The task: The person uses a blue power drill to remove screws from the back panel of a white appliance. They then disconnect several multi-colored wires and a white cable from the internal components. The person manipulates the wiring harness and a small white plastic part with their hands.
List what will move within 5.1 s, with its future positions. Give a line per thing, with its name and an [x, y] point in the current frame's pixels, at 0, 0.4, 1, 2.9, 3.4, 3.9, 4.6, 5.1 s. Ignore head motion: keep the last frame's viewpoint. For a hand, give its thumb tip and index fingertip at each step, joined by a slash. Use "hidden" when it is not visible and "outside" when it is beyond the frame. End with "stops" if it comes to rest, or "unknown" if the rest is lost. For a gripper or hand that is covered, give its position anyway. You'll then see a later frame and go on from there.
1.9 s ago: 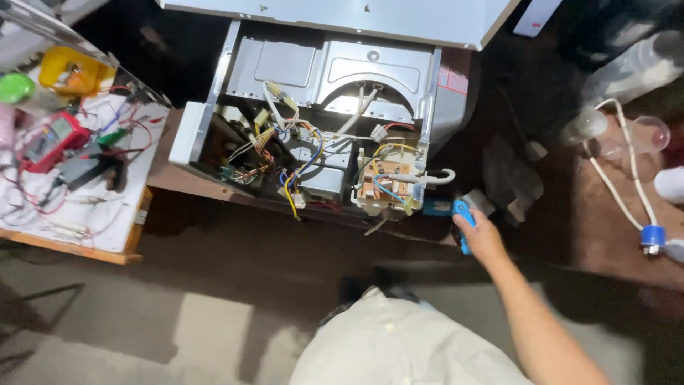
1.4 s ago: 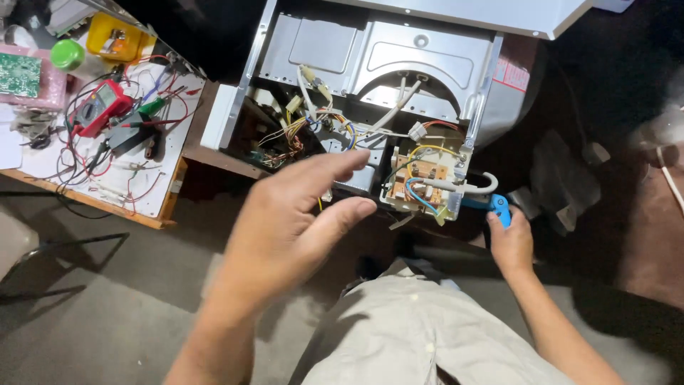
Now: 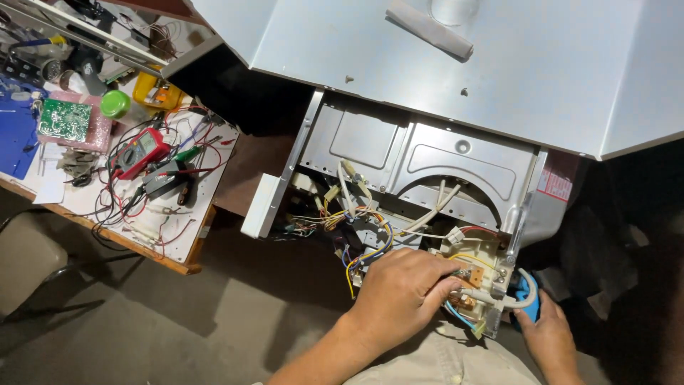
left hand: [459, 280]/[459, 267] [452, 279]/[446, 258] [322, 75]/[329, 76] unknown
right hand: [519, 311]/[544, 292] [521, 311]/[541, 290] [517, 307]/[538, 289] [515, 305]/[537, 285] stops

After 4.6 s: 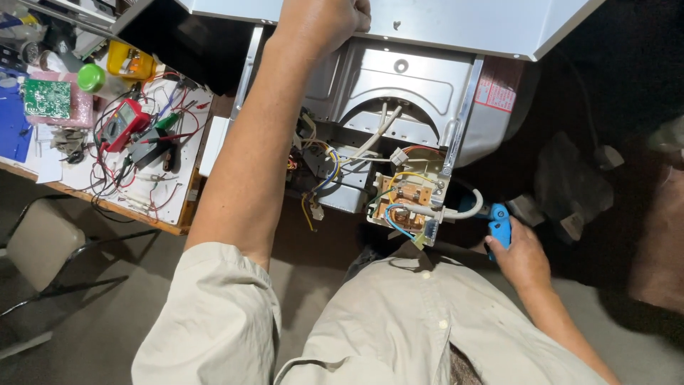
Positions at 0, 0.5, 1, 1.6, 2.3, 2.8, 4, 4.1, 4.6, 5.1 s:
blue cordless drill: [497, 219] [498, 217] [492, 220] [481, 309] [412, 328] [424, 319] [513, 267] [518, 260] [546, 245] [574, 232]
right hand: [489, 237]/[511, 217] [487, 236]/[510, 215] [477, 237]/[486, 236] [462, 333]/[461, 311] [382, 345]/[397, 331] [397, 333]/[409, 320] [514, 290]/[504, 277] [514, 288]/[507, 273] [539, 268]/[541, 257] [558, 253]/[566, 247]

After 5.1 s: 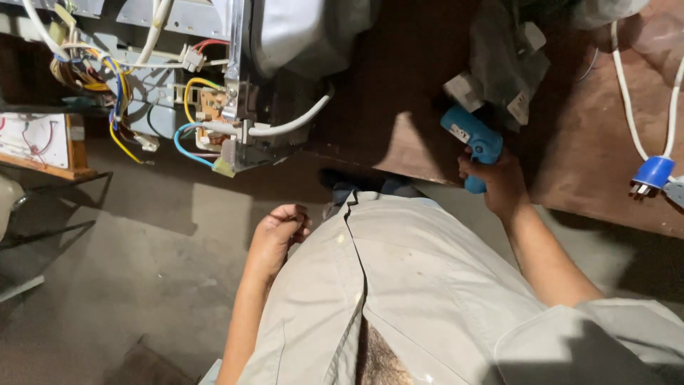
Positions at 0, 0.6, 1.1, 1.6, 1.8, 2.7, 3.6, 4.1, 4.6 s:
blue cordless drill: [473, 138] [458, 149] [460, 147] [460, 148] [462, 148] [458, 140] [450, 132] [442, 135] [438, 134]
left hand: [302, 221]/[305, 214] [298, 232]/[302, 229] [300, 240]/[307, 233] [308, 235]/[311, 224] [311, 230]/[315, 217] [286, 205]/[291, 211] [120, 166]/[141, 146] [197, 105]/[193, 120] [203, 105]/[197, 117]
right hand: [454, 163]/[466, 155] [460, 174]/[462, 162] [470, 184]/[459, 166] [464, 166]/[463, 155] [465, 165]/[464, 155] [466, 154]/[462, 146] [463, 146]/[462, 143] [453, 148]/[454, 150] [451, 149]/[452, 146]

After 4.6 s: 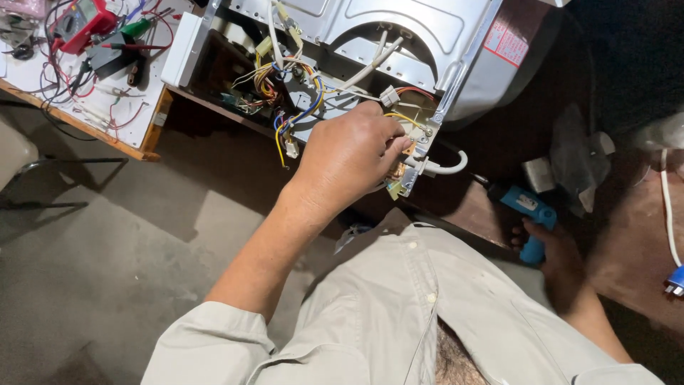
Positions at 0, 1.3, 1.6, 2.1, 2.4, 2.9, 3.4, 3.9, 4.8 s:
blue cordless drill: [529, 207] [513, 198] [499, 194] [499, 194] [499, 194] [499, 194] [499, 194] [499, 194] [515, 197]
small metal screw: hidden hidden hidden [430, 235] [422, 191] [422, 144] [420, 151] [429, 138] [429, 138]
left hand: [405, 143]/[388, 150] [399, 213]/[403, 202] [435, 239]/[436, 224] [433, 242]/[429, 201] [405, 169]/[396, 144] [403, 146]/[401, 144] [410, 148]/[403, 149] [415, 142]/[412, 144] [419, 141]/[420, 140]
right hand: [525, 221]/[523, 219] [514, 207]/[533, 203] [478, 227]/[468, 217] [434, 238]/[427, 229] [423, 197]/[425, 194] [423, 150]/[431, 151] [421, 156]/[434, 157] [472, 163]/[482, 151] [499, 219]/[528, 223]

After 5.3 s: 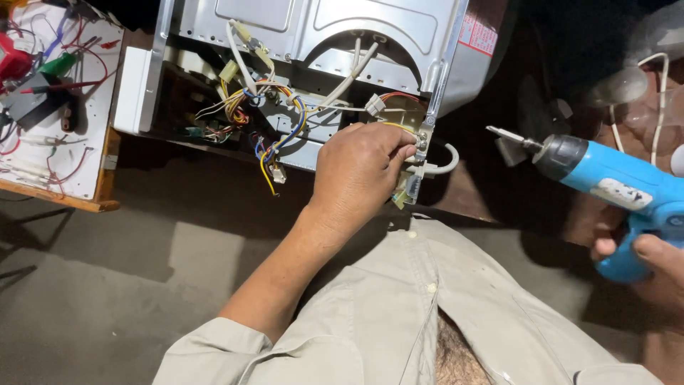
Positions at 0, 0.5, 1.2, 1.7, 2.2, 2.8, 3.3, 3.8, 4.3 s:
blue cordless drill: [620, 187] [582, 189] [576, 203] [557, 171] [529, 124] [530, 124] [520, 131] [524, 129] [525, 127]
right hand: [638, 241]/[613, 190] [607, 245]/[628, 168] [590, 262]/[613, 187] unknown

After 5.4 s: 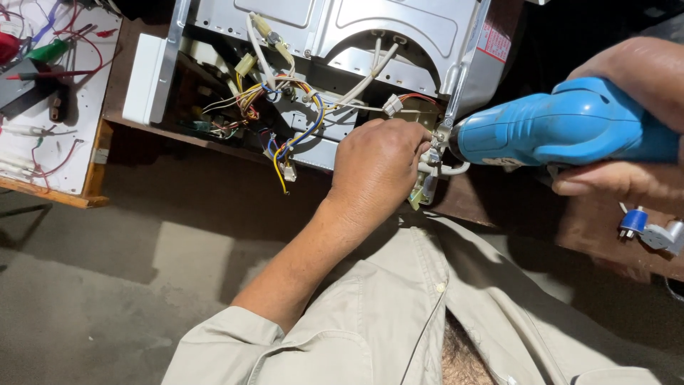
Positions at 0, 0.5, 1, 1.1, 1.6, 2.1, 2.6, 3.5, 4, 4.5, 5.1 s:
blue cordless drill: [556, 128] [568, 130] [594, 173] [548, 189] [501, 188] [491, 188] [499, 185] [484, 174] [484, 171] [489, 194] [489, 194]
left hand: [420, 145]/[420, 150] [425, 144]/[423, 144] [417, 143]/[419, 137] [418, 148]/[419, 142] [435, 229]/[427, 224] [379, 211]/[367, 185] [437, 196]/[413, 161] [393, 249]/[378, 228] [357, 193]/[360, 172] [360, 178]/[370, 195] [359, 176]/[363, 201]
right hand: [562, 182]/[568, 81] [579, 191]/[572, 88] [625, 198]/[598, 181] [580, 201]/[563, 187] [511, 192]/[500, 196] [504, 191]/[499, 200] [508, 190]/[500, 202] [490, 187]/[504, 167] [482, 194]/[503, 176] [435, 225]/[458, 209] [425, 226]/[447, 213]

